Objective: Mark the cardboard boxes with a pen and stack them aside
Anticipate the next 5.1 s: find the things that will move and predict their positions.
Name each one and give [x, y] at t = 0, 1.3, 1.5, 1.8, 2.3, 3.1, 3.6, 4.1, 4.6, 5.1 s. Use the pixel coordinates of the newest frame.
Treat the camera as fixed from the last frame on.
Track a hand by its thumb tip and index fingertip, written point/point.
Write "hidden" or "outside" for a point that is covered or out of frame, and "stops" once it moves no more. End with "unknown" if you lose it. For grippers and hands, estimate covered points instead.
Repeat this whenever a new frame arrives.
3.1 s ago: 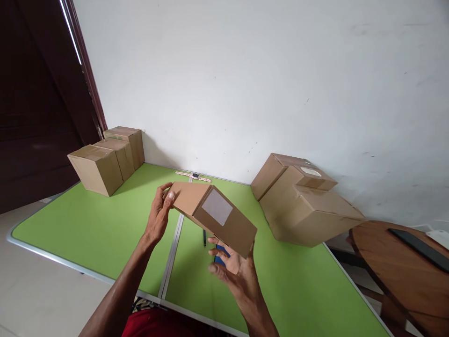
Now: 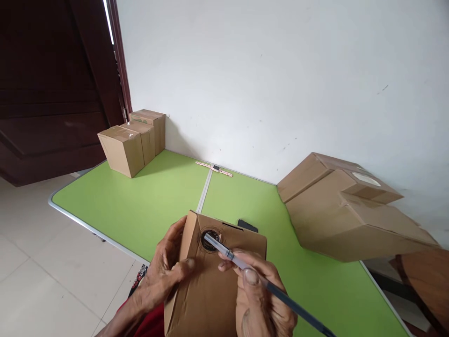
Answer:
smartphone in clear case: [248, 227] [248, 227] [248, 227] [248, 227] [248, 227] [255, 245] [273, 279] [236, 238] [227, 232] [299, 263]
black and gray pen: [263, 282] [261, 274] [261, 272] [281, 240] [218, 207] hidden hidden hidden hidden hidden
flat cardboard box with round hole and white label: [212, 281] [209, 281] [207, 277] [202, 267] [182, 251] [202, 231] [218, 232] [221, 240] [224, 240] [216, 236]
left hand: [194, 257]/[193, 216] [197, 254]/[193, 220] [193, 251]/[190, 218] [183, 241]/[182, 215] [167, 227]/[165, 217] [185, 215]/[184, 204] [201, 212]/[201, 199] [204, 221]/[205, 201] [202, 221]/[203, 201] [200, 218]/[196, 202]
right hand: [251, 269]/[239, 260] [240, 258]/[226, 251] [243, 257]/[228, 257] [265, 226]/[249, 226] [209, 210]/[213, 211] [234, 257]/[260, 257] [272, 291]/[270, 284] [252, 244]/[220, 233] [237, 240]/[211, 231] [309, 275]/[273, 254]

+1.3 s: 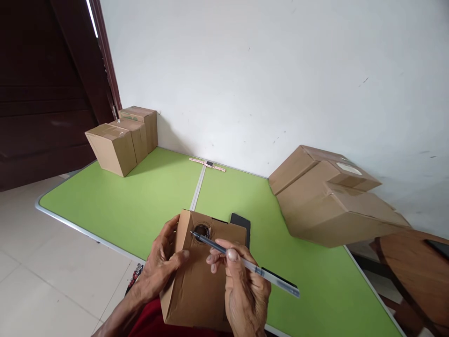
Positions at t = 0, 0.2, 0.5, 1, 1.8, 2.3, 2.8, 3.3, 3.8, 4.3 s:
smartphone in clear case: [241, 227] [241, 227] [241, 227] [241, 227] [244, 237] [262, 268] [220, 230] [214, 226] [283, 250] [271, 252]
black and gray pen: [246, 264] [246, 263] [265, 231] [209, 203] hidden hidden hidden hidden hidden hidden
flat cardboard box with round hole and white label: [201, 274] [200, 271] [195, 262] [176, 247] [196, 226] [210, 226] [214, 234] [217, 234] [209, 230] [195, 222]
left hand: [188, 249]/[186, 216] [185, 246]/[182, 215] [176, 237]/[174, 212] [160, 225]/[159, 215] [178, 211]/[177, 201] [193, 208]/[193, 195] [197, 216]/[197, 197] [194, 217]/[196, 197] [193, 214]/[189, 198] [180, 207]/[178, 203]
right hand: [230, 250]/[217, 244] [233, 249]/[219, 250] [254, 218]/[240, 219] [203, 206]/[206, 206] [228, 250]/[252, 248] [263, 279]/[261, 272] [242, 236]/[212, 227] [228, 233]/[204, 226] [296, 261]/[263, 244] [280, 252]/[254, 243]

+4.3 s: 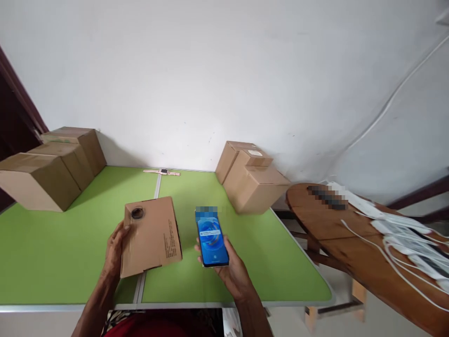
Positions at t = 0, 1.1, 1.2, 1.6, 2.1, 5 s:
smartphone in clear case: [211, 238] [176, 254] stops
flat cardboard box with round hole and white label: [151, 236] [161, 236] [192, 214] [270, 209] [265, 210] [265, 210]
left hand: [131, 226]/[132, 221] [142, 226]/[134, 202] [173, 222]/[162, 191] [254, 212]/[241, 185] [242, 222]/[232, 191] [154, 245]/[157, 251]
right hand: [222, 235]/[206, 235] [178, 234]/[189, 218] [205, 226]/[216, 211] [276, 217]/[283, 208] [253, 262]/[262, 272] unknown

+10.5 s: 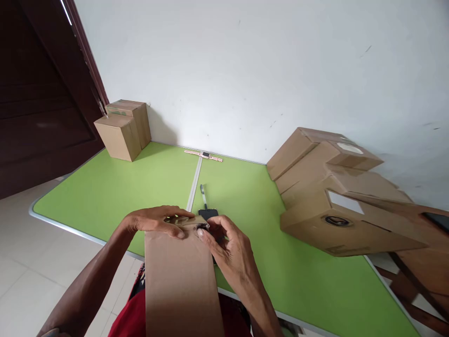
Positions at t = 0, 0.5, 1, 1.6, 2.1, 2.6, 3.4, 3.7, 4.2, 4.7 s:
smartphone in clear case: [209, 215] [209, 215] [209, 215] [209, 215] [209, 215] [209, 215] [209, 215] [211, 232] [239, 249] hidden
black and gray pen: [204, 198] [204, 198] [207, 193] [252, 221] [236, 250] [250, 248] [225, 209] stops
taped cardboard box with small corner hole: [181, 279] [174, 277] [176, 274] [178, 283] [179, 287] [178, 287] [177, 284] [178, 285] [177, 281] [165, 286]
left hand: [182, 236]/[194, 218] [197, 234]/[198, 224] [199, 231]/[197, 221] [177, 237]/[193, 221] [179, 237]/[193, 222] [178, 237]/[193, 222] [176, 237]/[191, 222] [176, 236]/[191, 222] [176, 236]/[191, 223] [180, 238]/[193, 227]
right hand: [202, 227]/[206, 229] [210, 210]/[210, 220] [202, 193]/[206, 197] [255, 216]/[251, 221] [212, 242]/[207, 241] [226, 240]/[221, 247] [217, 222]/[226, 225] [206, 250]/[217, 241] [237, 255]/[230, 245] [240, 254]/[191, 258]

